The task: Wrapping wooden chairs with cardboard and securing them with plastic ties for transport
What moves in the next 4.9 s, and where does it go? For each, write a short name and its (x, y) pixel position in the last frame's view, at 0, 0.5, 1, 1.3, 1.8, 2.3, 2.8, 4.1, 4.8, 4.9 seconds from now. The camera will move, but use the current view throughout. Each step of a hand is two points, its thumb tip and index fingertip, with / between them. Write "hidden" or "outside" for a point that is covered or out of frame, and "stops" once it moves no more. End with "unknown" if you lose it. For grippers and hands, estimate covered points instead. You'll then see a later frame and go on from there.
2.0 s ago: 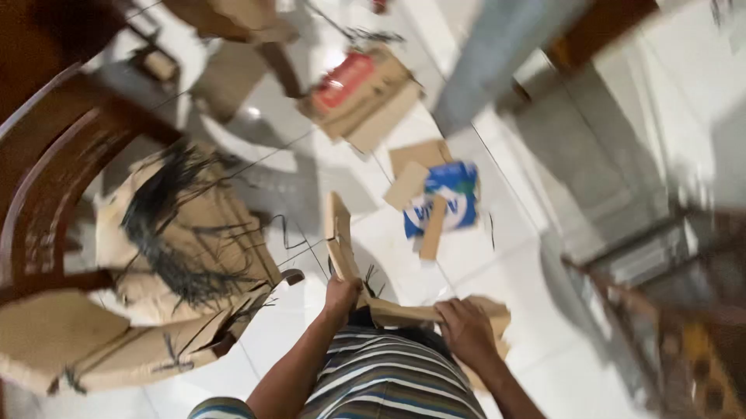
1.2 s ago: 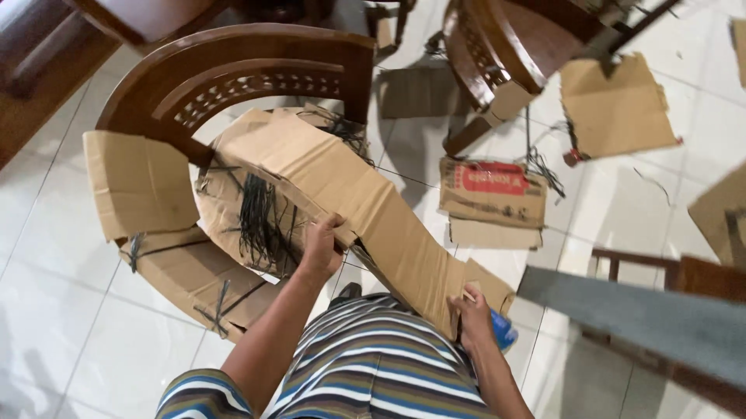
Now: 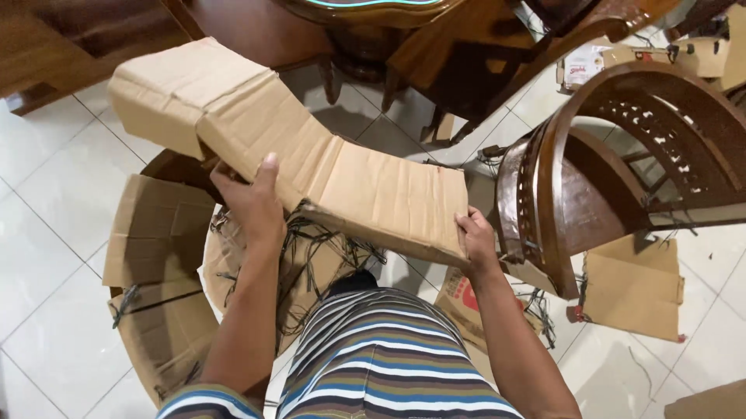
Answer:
long folded cardboard sheet: (309, 163) (317, 142) (307, 143) (299, 142) (274, 142) (269, 137) (263, 130) (305, 107) (275, 77) (273, 90)
left hand: (277, 159)/(231, 156) (271, 138)/(242, 151) (275, 134)/(248, 157) (269, 136)/(254, 166) (266, 127)/(268, 153) (249, 119)/(230, 108) (361, 153)/(344, 172) (230, 95)/(275, 73) (153, 71)/(194, 34) (150, 81)/(194, 47)
right hand: (458, 215)/(459, 206) (439, 188)/(439, 184) (421, 182)/(422, 171) (410, 180)/(402, 176) (363, 190)/(365, 160) (369, 184)/(360, 153) (365, 172)/(366, 156) (438, 101)/(445, 81) (453, 130)/(426, 125) (430, 162)/(415, 154)

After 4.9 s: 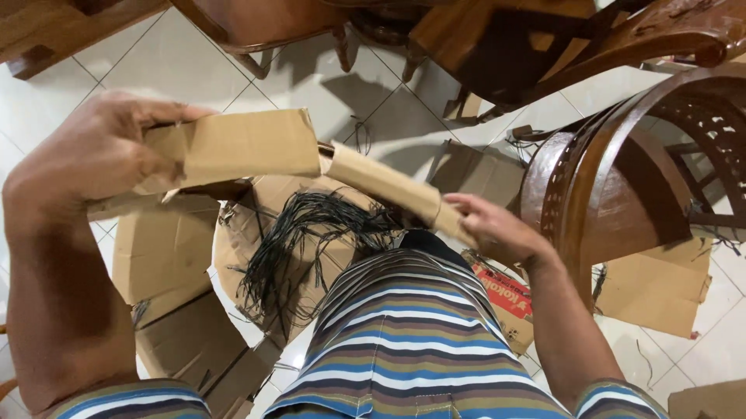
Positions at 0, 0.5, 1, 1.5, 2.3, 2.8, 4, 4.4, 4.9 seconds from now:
long folded cardboard sheet: (297, 154) (262, 173) (313, 155) (319, 166) (297, 156) (277, 152) (271, 143) (290, 157) (290, 157)
left hand: (164, 173)/(210, 118) (125, 199)/(168, 134) (260, 121)/(276, 98) (275, 135)/(282, 115) (335, 163)/(346, 138) (317, 153)/(327, 132) (359, 298)/(351, 296) (348, 295)/(342, 290) (344, 286)/(337, 281)
right hand: (464, 223)/(445, 200) (436, 286)/(428, 264) (450, 198)/(458, 176) (435, 198)/(451, 175) (418, 211)/(417, 184) (394, 201)/(395, 169) (386, 186)/(388, 153) (458, 181)/(465, 169) (453, 274)/(458, 270)

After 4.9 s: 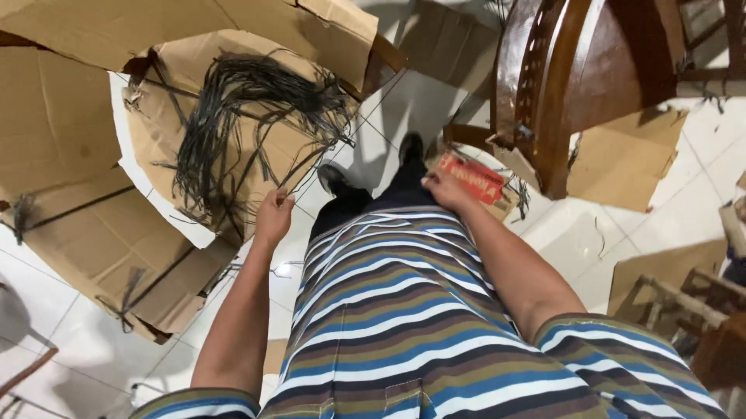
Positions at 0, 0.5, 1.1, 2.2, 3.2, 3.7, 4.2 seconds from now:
long folded cardboard sheet: (198, 14) (198, 14) (198, 14) (163, 14) outside outside (173, 8)
curved wooden chair with cardboard padding: (198, 122) (198, 122) (198, 122) (195, 150) (204, 130) (184, 126) (173, 133)
left hand: (294, 198)/(286, 192) (355, 274)/(361, 277) (325, 290)/(322, 287) (107, 308)/(137, 315) unknown
right hand: (420, 182)/(426, 177) (428, 196)/(430, 190) (399, 110)/(396, 87) (347, 88)/(353, 70) (362, 88)/(385, 78) (348, 108)/(373, 105) (344, 110)/(367, 114)

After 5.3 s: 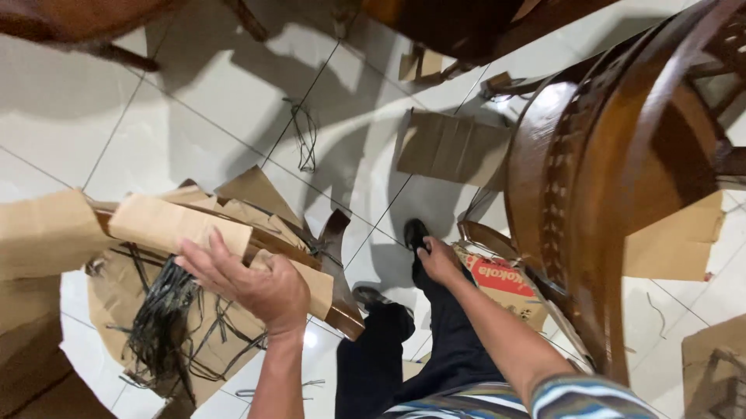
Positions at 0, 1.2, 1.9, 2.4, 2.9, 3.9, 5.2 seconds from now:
long folded cardboard sheet: (128, 227) hidden hidden (240, 259) (215, 296) (208, 292) (244, 316)
small cardboard piece: (422, 64) (422, 64) (427, 120) (405, 180) (397, 232) (416, 281) (401, 245)
right hand: (417, 254)/(424, 245) (437, 87)/(442, 84) (436, 142)/(435, 144) (437, 165)/(435, 152) (443, 195)/(439, 181) (453, 250)/(444, 242) (404, 230)/(400, 226)

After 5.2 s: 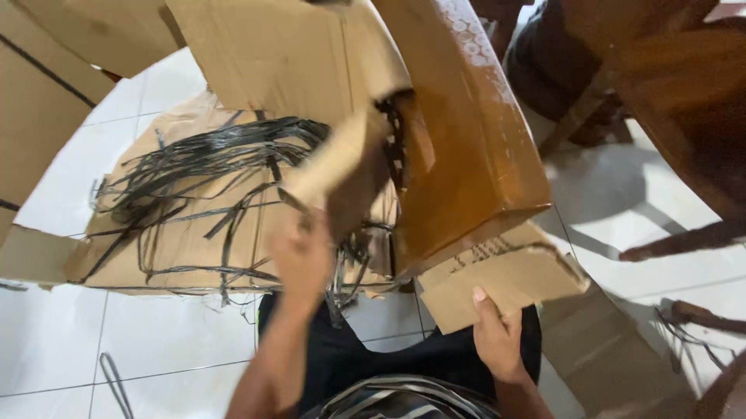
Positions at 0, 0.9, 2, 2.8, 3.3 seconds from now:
long folded cardboard sheet: (297, 81) (226, 90) stops
small cardboard piece: (501, 277) (499, 291) (443, 231) (433, 191) (383, 198)
left hand: (312, 219)/(297, 209) (516, 369)/(488, 274) (412, 262)/(386, 229) (401, 209)/(395, 177) (422, 210)/(376, 177)
right hand: (478, 302)/(478, 293) (489, 329)/(499, 291) (465, 272)/(461, 249) (431, 227)/(418, 216) (421, 245)/(413, 208)

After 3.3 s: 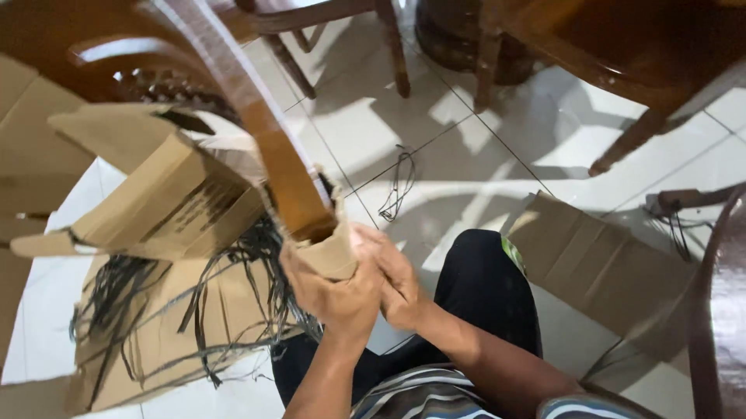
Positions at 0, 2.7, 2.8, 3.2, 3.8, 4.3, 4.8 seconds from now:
small cardboard piece: (317, 239) hidden (326, 342) (382, 243) (416, 191) (426, 193) (425, 196)
black plastic tie: (399, 184) (473, 246) (478, 247) (512, 204) (532, 210) (501, 230) (497, 231)
right hand: (365, 267)/(346, 237) (484, 236)/(490, 233) (492, 230)/(494, 232) (520, 212)/(512, 186) (543, 208)/(528, 180) (524, 208)/(514, 191) (512, 213)/(502, 193)

